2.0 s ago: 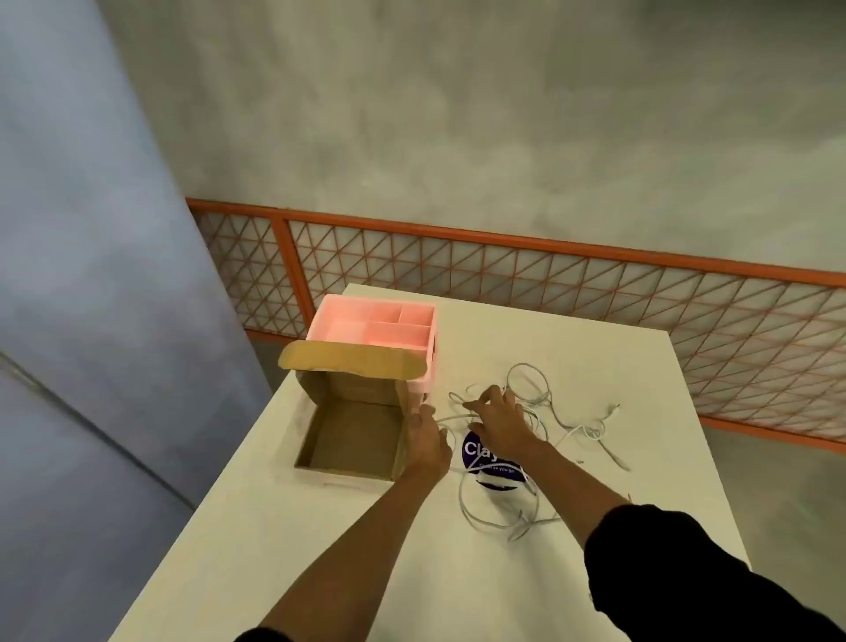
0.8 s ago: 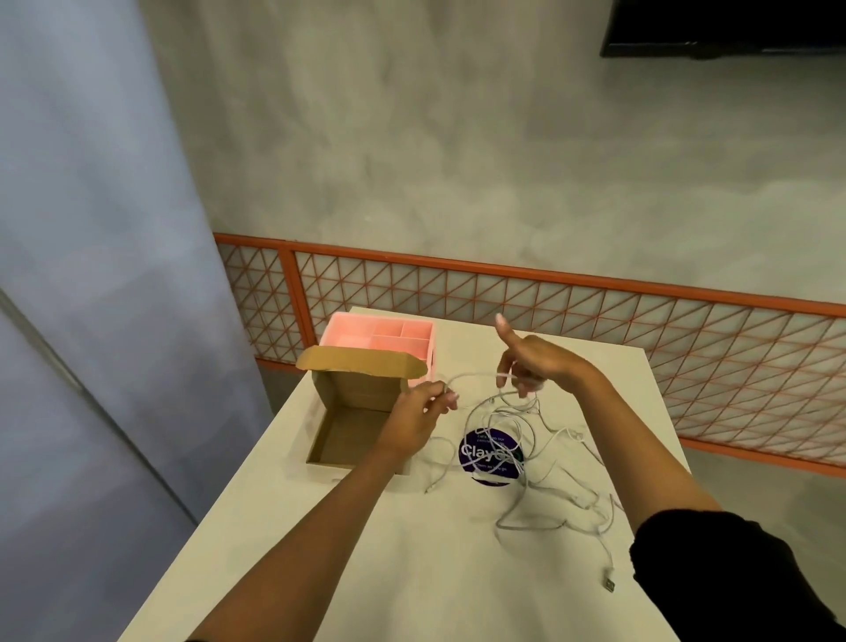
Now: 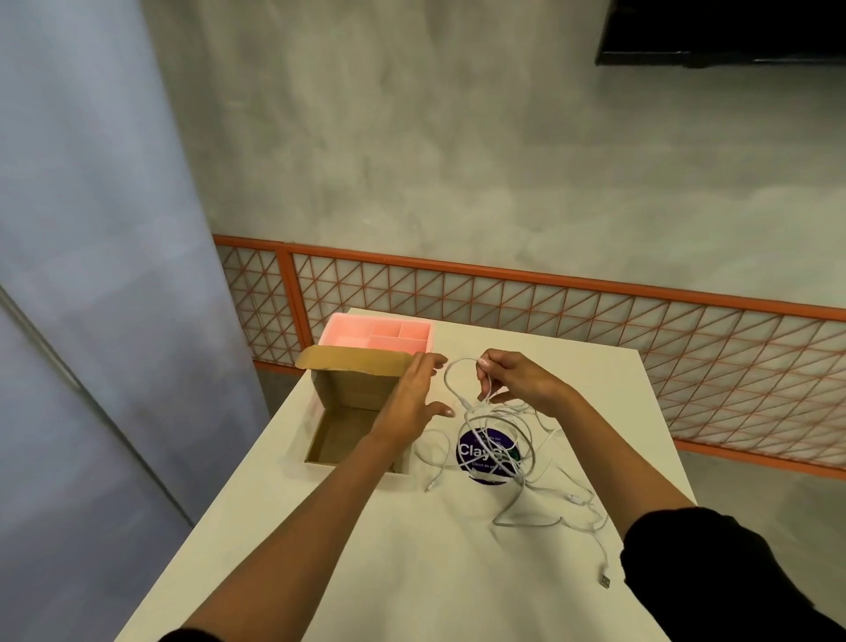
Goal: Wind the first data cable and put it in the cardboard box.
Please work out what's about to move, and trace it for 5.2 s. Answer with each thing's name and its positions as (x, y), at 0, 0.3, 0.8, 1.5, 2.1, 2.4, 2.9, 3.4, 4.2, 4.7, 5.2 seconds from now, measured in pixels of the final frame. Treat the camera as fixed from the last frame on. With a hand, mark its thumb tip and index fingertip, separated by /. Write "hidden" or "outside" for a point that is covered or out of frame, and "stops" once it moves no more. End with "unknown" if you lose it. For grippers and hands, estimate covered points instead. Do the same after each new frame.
white data cable: (481, 417) (478, 413) (447, 412) (448, 425) (444, 425) (455, 407) (419, 426) (436, 413) (433, 390) stops
left hand: (455, 408)/(447, 364) (445, 363)/(455, 385) (409, 343)/(437, 341) (439, 389)/(462, 402) (425, 386)/(456, 393) (397, 370)/(431, 361) (392, 366)/(419, 348) (408, 354)/(409, 327) (422, 377)/(450, 370) (412, 376)/(421, 392) (400, 370)/(406, 394)
right hand: (481, 359)/(480, 379) (471, 351)/(471, 372) (449, 413)/(454, 435) (442, 388)/(450, 393) (430, 363)/(439, 365) (452, 371)/(452, 398) (414, 444)/(417, 467) (450, 417)/(450, 437) (438, 338)/(454, 359) (444, 346)/(444, 373) (440, 357)/(444, 383)

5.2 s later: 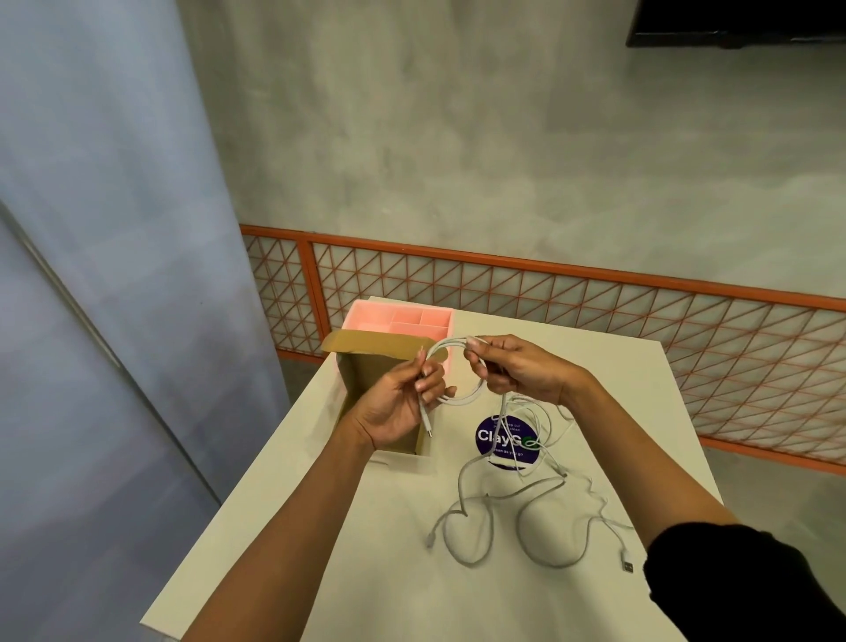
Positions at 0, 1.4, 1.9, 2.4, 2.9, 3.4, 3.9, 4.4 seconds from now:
white data cable: (463, 373) (453, 367) (445, 363) (438, 362) (422, 370) (434, 382) stops
left hand: (426, 352)/(433, 374) (424, 345)/(426, 355) (417, 341)/(437, 352) (423, 325)/(443, 316) (414, 332)/(430, 317) (447, 358)/(460, 362) (433, 365)/(474, 373) (421, 366)/(427, 385)
right hand: (466, 339)/(470, 365) (453, 375)/(447, 376) (471, 329)/(464, 342) (451, 377)/(451, 395) (439, 407)/(449, 428) (442, 361)/(479, 393) (456, 313)/(467, 301) (431, 366)/(425, 377)

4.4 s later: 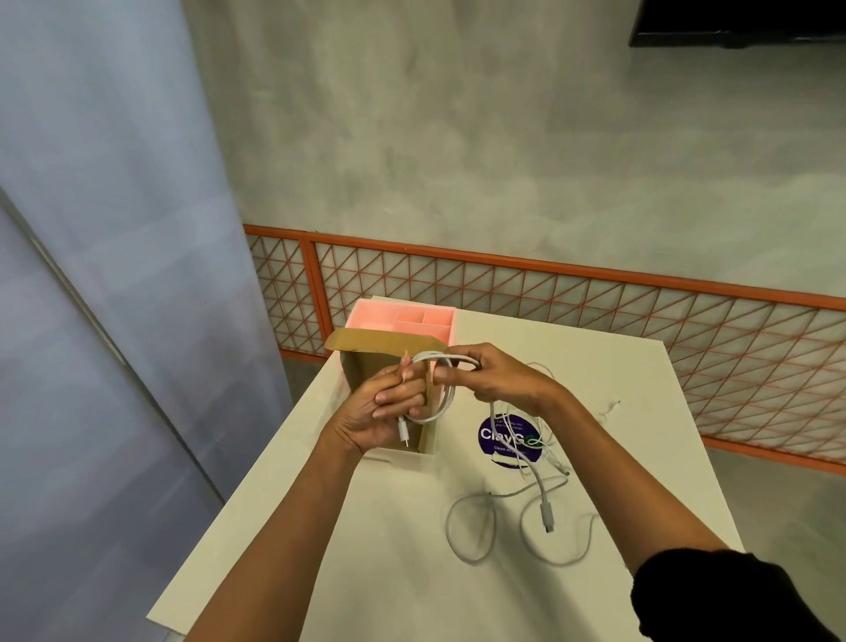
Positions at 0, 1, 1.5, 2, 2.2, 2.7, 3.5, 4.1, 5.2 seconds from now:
white data cable: (442, 384) (448, 375) (436, 356) (440, 372) (447, 378) (443, 381) (431, 373) (423, 372) (412, 380)
left hand: (425, 363)/(431, 382) (422, 341)/(441, 366) (406, 325)/(416, 349) (419, 340)/(421, 365) (431, 347)/(431, 375) (433, 349)/(435, 375) (416, 343)/(425, 362) (399, 343)/(412, 359) (403, 340)/(418, 364)
right hand: (435, 363)/(429, 374) (461, 329)/(465, 371) (472, 393)/(454, 386) (470, 367)/(470, 378) (480, 325)/(473, 338) (451, 350)/(444, 349) (433, 370)/(444, 367) (445, 361)/(432, 371) (441, 395)/(412, 390)

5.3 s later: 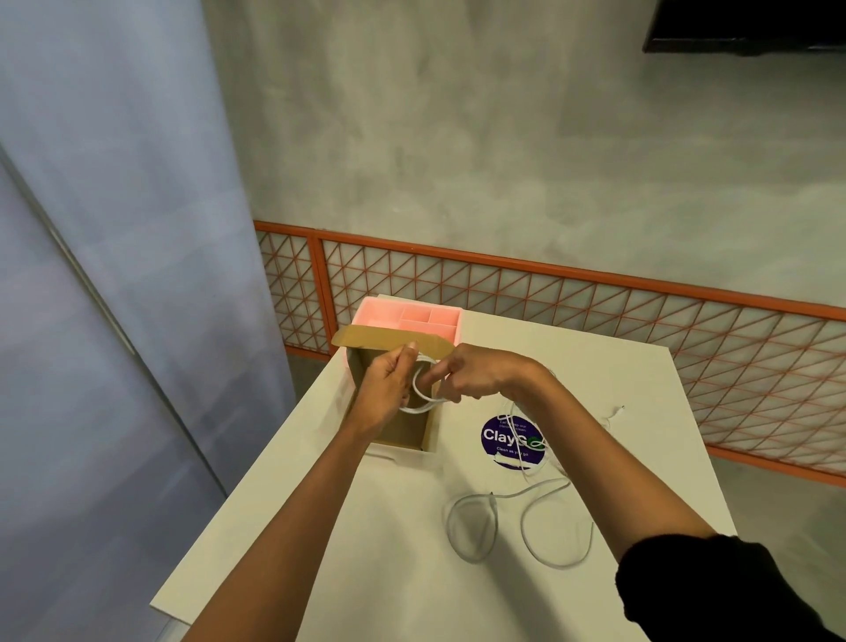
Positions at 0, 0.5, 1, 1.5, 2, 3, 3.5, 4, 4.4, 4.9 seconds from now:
white data cable: (418, 384) (430, 377) (430, 382) (438, 385) (431, 380) (442, 392) (440, 393) (434, 393) (425, 396) (418, 392)
left hand: (415, 343)/(430, 365) (411, 350)/(419, 375) (413, 355)/(419, 380) (439, 374)/(444, 363) (422, 355)/(424, 357) (445, 372)/(450, 373) (440, 368)/(445, 367) (431, 370)/(437, 365) (425, 371)/(425, 373) (419, 373)/(421, 372)
right hand: (448, 392)/(414, 389) (459, 326)/(435, 333) (475, 317)/(460, 328) (492, 322)/(477, 331) (476, 368)/(465, 368) (467, 369)/(467, 362) (453, 386)/(445, 385) (442, 397)/(438, 383) (448, 410)/(441, 407) (437, 385)/(437, 390)

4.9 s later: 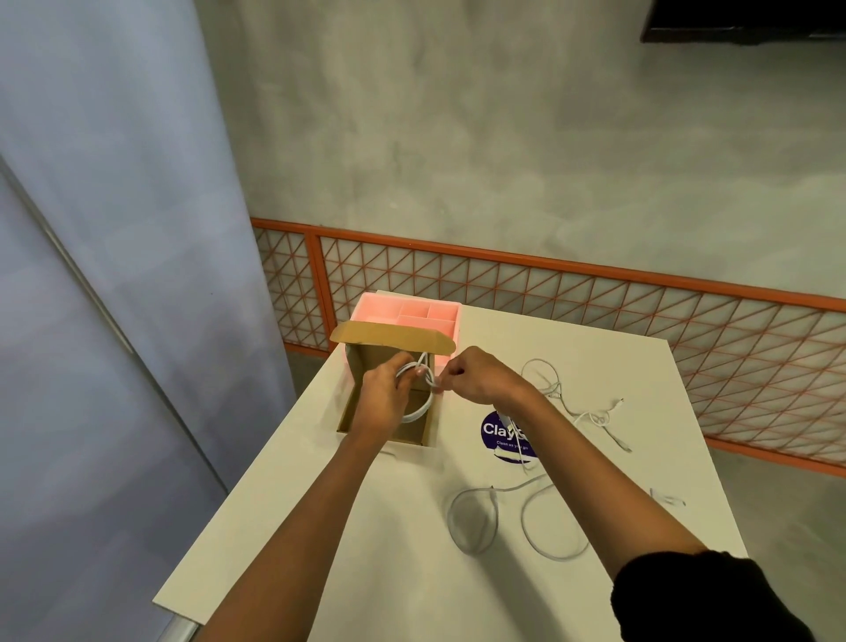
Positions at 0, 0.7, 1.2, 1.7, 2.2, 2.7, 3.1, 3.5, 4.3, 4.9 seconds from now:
left hand: (418, 368)/(420, 366) (401, 360)/(402, 357) (409, 363)/(421, 374) (428, 366)/(430, 360) (416, 351)/(417, 345) (433, 359)/(436, 357) (430, 355)/(432, 358) (430, 354)/(430, 355) (423, 354)/(422, 357) (410, 360)/(410, 355)
right hand: (437, 379)/(436, 384) (443, 361)/(433, 379) (471, 341)/(459, 357) (469, 339)/(451, 351) (464, 369)/(452, 370) (480, 340)/(480, 335) (447, 368)/(447, 363) (428, 380)/(421, 369) (444, 383)/(431, 375) (445, 383)/(414, 384)

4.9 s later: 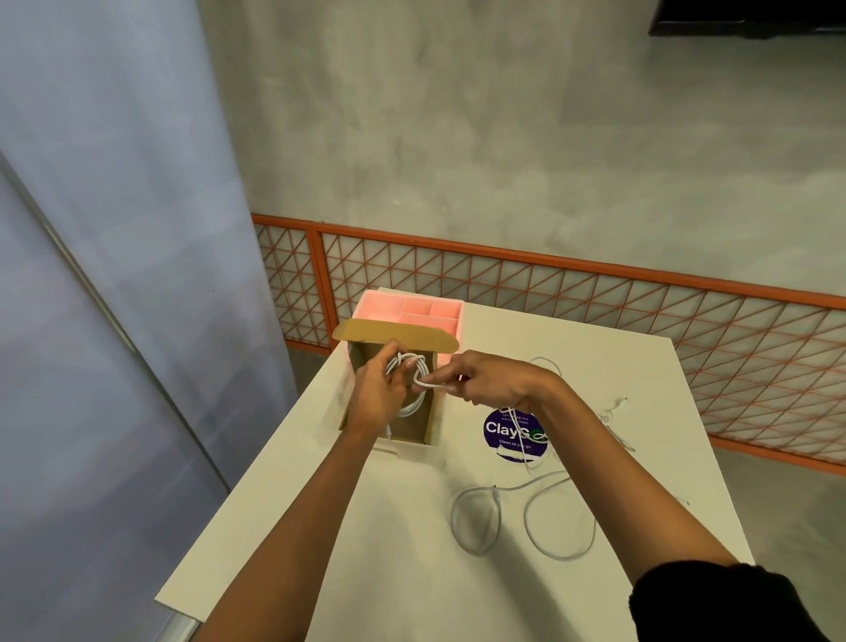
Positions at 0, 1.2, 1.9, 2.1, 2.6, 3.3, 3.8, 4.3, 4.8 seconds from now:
white data cable: (408, 381) (421, 375) (433, 384) (433, 383) (442, 379) (436, 370) (433, 384) (434, 375) (433, 385)
left hand: (414, 359)/(414, 354) (435, 360)/(433, 351) (448, 376)/(444, 359) (449, 369)/(444, 356) (457, 358)/(460, 350) (439, 344)/(440, 333) (418, 368)/(436, 348) (440, 353)/(456, 348) (450, 375)/(454, 363)
right hand: (449, 383)/(418, 384) (486, 362)/(462, 357) (495, 364)/(477, 359) (493, 364)/(476, 359) (477, 357)/(463, 351) (442, 368)/(441, 369) (452, 360)/(454, 370) (482, 347)/(477, 354) (476, 375)/(472, 372)

